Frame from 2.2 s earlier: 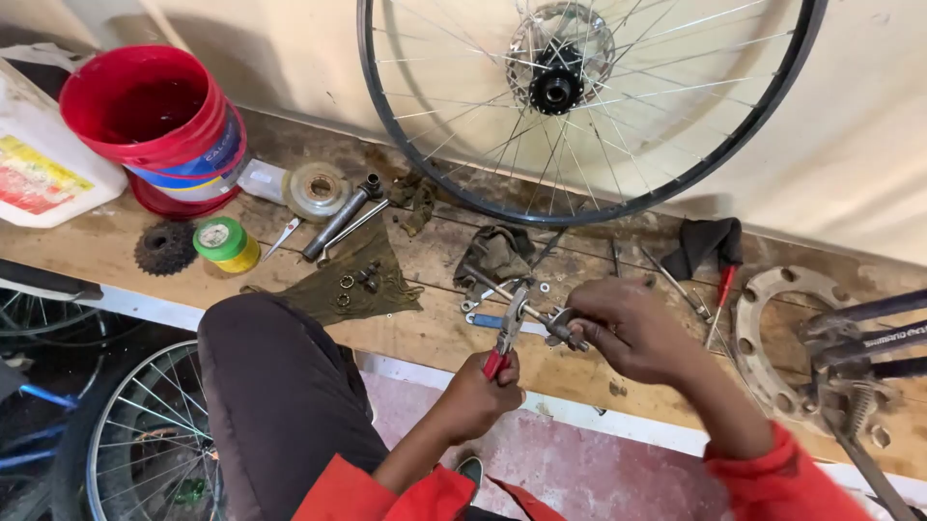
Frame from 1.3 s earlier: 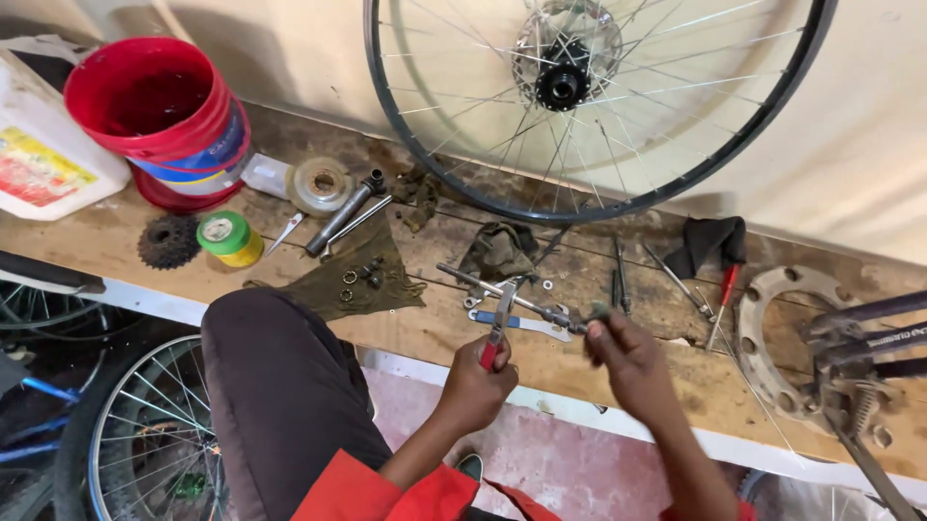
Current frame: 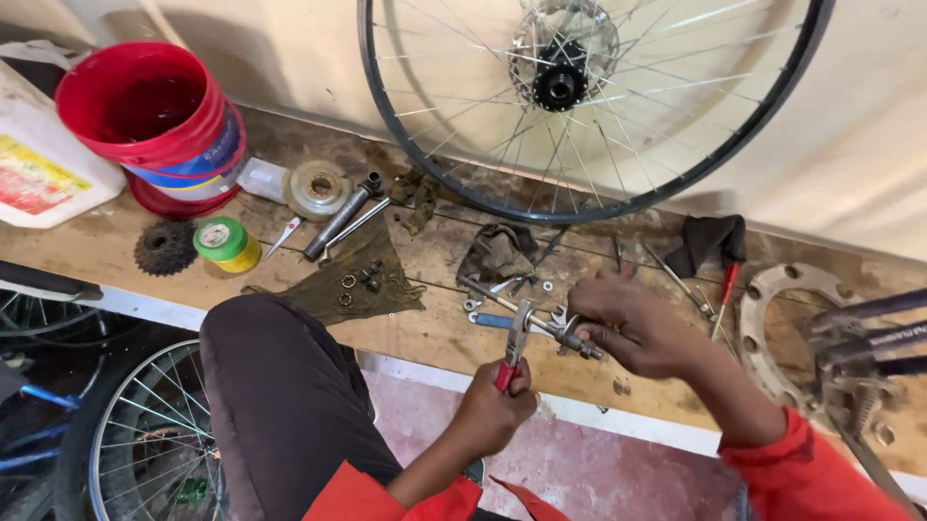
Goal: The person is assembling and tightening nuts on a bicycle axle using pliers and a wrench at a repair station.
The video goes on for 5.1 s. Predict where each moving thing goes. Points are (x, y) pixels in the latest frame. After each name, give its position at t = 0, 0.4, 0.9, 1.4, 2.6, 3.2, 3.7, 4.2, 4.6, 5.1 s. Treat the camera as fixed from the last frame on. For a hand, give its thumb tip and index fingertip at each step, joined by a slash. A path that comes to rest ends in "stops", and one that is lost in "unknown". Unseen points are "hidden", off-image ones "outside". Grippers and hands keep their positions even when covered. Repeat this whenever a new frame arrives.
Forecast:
red-handled pliers: (514, 347) (503, 342) (492, 330) (518, 349) (495, 332) (510, 347) (518, 352) (508, 350) (506, 340) (528, 360)
threaded bicycle axle with nuts: (529, 318) (513, 312) (505, 301) (536, 323) (507, 302) (530, 321) (536, 326) (520, 324) (518, 311) (543, 334)
dark reddish-handled wrench: (595, 300) (544, 412) (589, 352) (654, 291) (537, 416) (608, 329) (633, 301) (535, 430) (574, 419) (669, 314)
left hand: (530, 399)/(512, 398) (508, 364)/(514, 360) (515, 380)/(496, 379) (541, 401)/(517, 397) (503, 363)/(498, 367) (531, 395)/(510, 392) (533, 401)/(515, 396) (512, 383)/(515, 378) (515, 378)/(506, 383) (542, 409)/(527, 406)
right hand: (575, 330)/(595, 329) (565, 343)/(559, 356) (585, 346)/(570, 357) (609, 334)/(618, 329) (565, 346)/(549, 365) (609, 339)/(615, 339) (604, 346)/(605, 336) (565, 368)/(554, 391) (568, 385)/(549, 399) (627, 349)/(632, 341)

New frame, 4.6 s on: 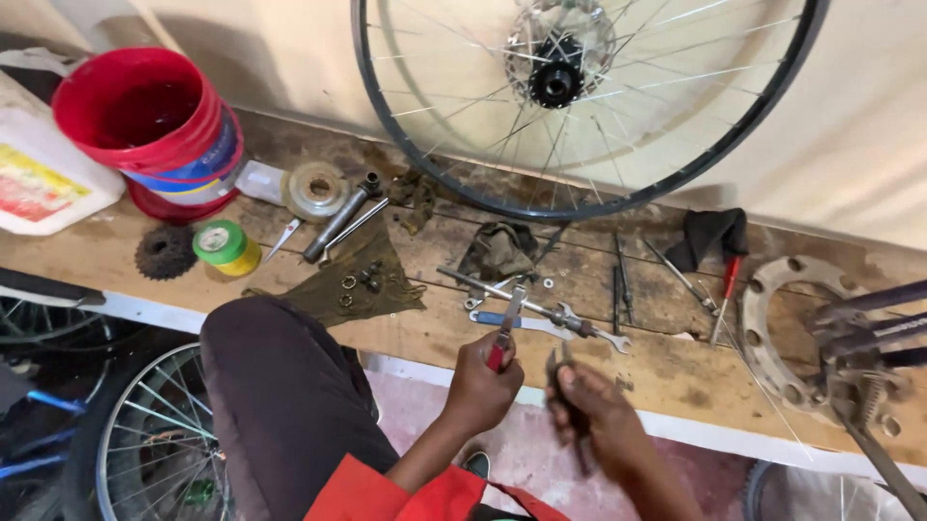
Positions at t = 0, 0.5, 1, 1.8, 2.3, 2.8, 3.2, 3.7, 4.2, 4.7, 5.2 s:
red-handled pliers: (505, 330) (527, 349) (533, 359) (519, 351) (500, 329) (526, 348) (524, 350) (511, 343) (493, 326) (523, 347) (516, 348)
threaded bicycle axle with nuts: (517, 301) (542, 323) (555, 330) (531, 322) (510, 299) (543, 321) (543, 323) (527, 315) (505, 296) (539, 318) (530, 315)
dark reddish-handled wrench: (574, 407) (666, 300) (655, 300) (554, 427) (586, 386) (654, 306) (631, 308) (538, 416) (606, 359) (644, 307) (576, 352)
left hand: (515, 368)/(506, 372) (543, 397)/(527, 394) (550, 407)/(535, 400) (522, 383)/(518, 385) (522, 380)/(509, 374) (540, 396)/(528, 392) (538, 398)/(524, 395) (516, 371)/(519, 365) (522, 375)/(502, 371) (537, 395)/(521, 391) (538, 401)/(520, 399)
right hand: (567, 373)/(549, 388) (625, 335)/(630, 327) (624, 348)/(633, 342) (582, 360)/(569, 380) (581, 376)/(563, 369) (618, 340)/(627, 335) (597, 342)/(613, 341) (570, 354)/(565, 363) (605, 355)/(588, 361) (609, 342)/(622, 333) (574, 348)/(560, 362)

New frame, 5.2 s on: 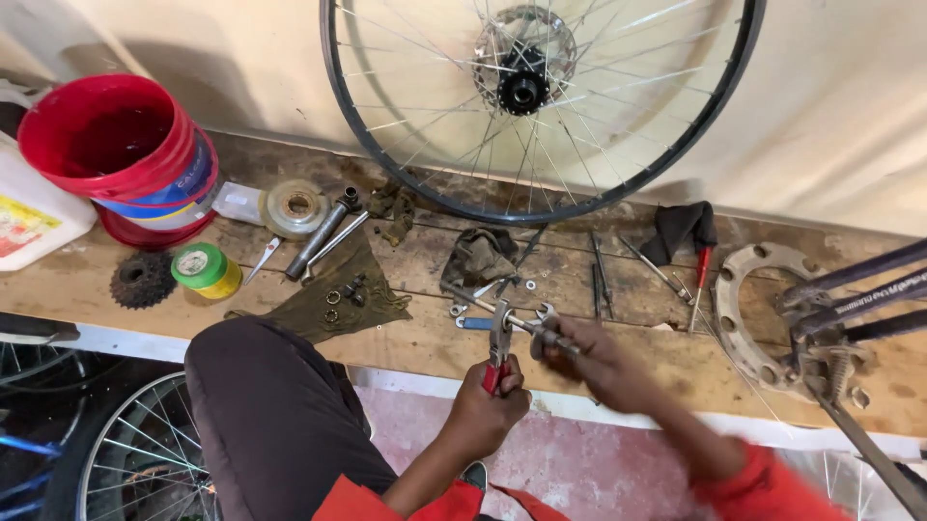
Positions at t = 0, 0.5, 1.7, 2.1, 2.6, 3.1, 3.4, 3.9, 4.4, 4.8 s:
red-handled pliers: (497, 349) (478, 335) (514, 356) (515, 359) (520, 364) (501, 344) (472, 327) (478, 329) (494, 339) (494, 340)
threaded bicycle axle with nuts: (508, 316) (485, 303) (532, 329) (533, 332) (540, 336) (508, 318) (476, 295) (485, 297) (501, 307) (500, 308)
dark reddish-handled wrench: (553, 347) (545, 420) (618, 308) (616, 312) (617, 313) (521, 409) (552, 404) (565, 331) hidden hidden
left hand: (522, 399)/(503, 398) (503, 377)/(491, 376) (532, 404)/(515, 398) (532, 408)/(511, 402) (528, 412)/(513, 404) (500, 371)/(508, 362) (491, 366)/(480, 368) (491, 369)/(482, 368) (496, 374)/(489, 377) (497, 375)/(492, 377)
right hand: (551, 344)/(538, 359) (542, 370)/(529, 395) (596, 339)/(597, 335) (596, 343)/(597, 344) (602, 351)/(595, 342) (556, 342)/(552, 352) (548, 359)/(531, 369) (536, 329)/(537, 313) (526, 334)/(534, 313) (528, 322)/(535, 317)

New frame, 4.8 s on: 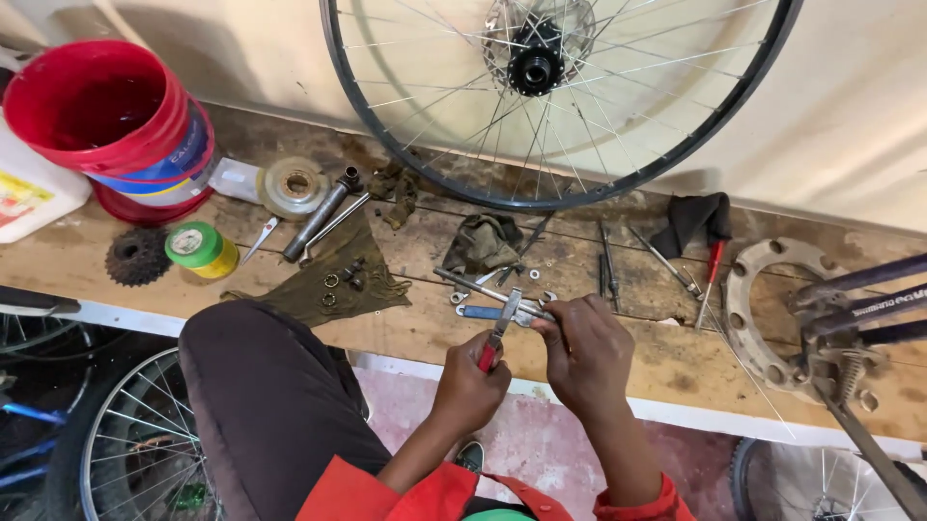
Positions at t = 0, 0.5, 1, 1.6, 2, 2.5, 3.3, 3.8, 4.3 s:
right hand: (536, 316)/(544, 311) (532, 324)/(543, 315) (554, 307)/(562, 355) (545, 335)/(553, 323) (564, 317)/(544, 362) (556, 317)/(562, 357) (557, 316)/(561, 365) (539, 324)/(553, 329) (559, 304)/(542, 358)

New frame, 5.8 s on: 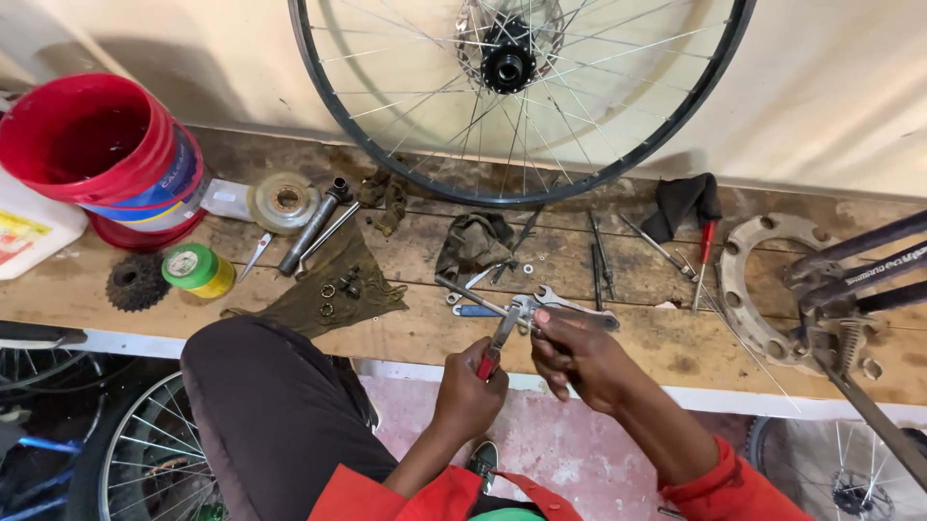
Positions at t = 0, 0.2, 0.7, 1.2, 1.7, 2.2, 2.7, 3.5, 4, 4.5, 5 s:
right hand: (541, 310)/(551, 351) (547, 302)/(542, 364) (569, 329)/(555, 366) (566, 314)/(548, 312) (561, 312)/(549, 359) (559, 315)/(543, 362) (566, 325)/(547, 337) (567, 320)/(547, 354) (547, 328)/(546, 337) (566, 301)/(549, 357) (558, 306)/(567, 362)

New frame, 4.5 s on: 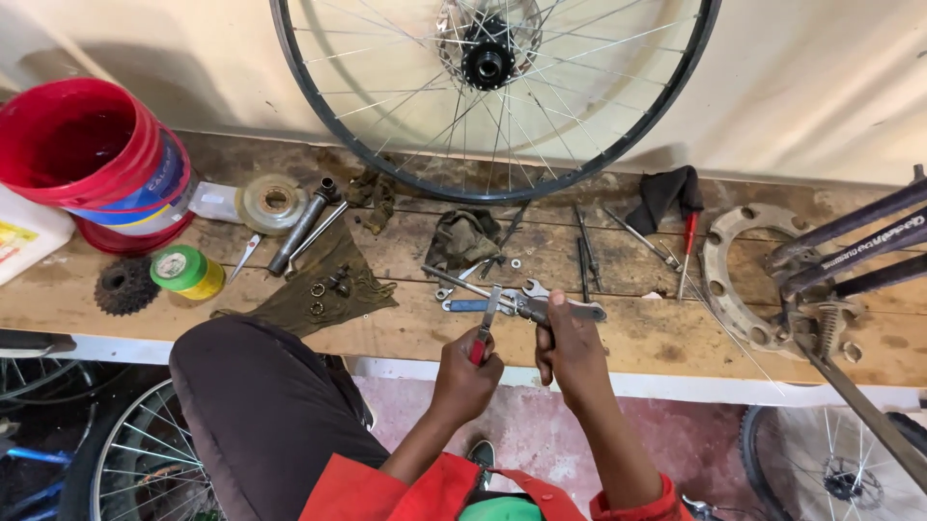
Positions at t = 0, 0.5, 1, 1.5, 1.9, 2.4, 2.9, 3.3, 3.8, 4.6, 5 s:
right hand: (558, 289)/(543, 344) (551, 294)/(561, 349) (561, 300)/(551, 355) (557, 299)/(548, 349) (537, 312)/(541, 319) (555, 296)/(540, 345) (557, 285)/(559, 345) (561, 295)/(555, 344) (564, 298)/(541, 330) (546, 309)/(541, 327) (538, 312)/(537, 309)

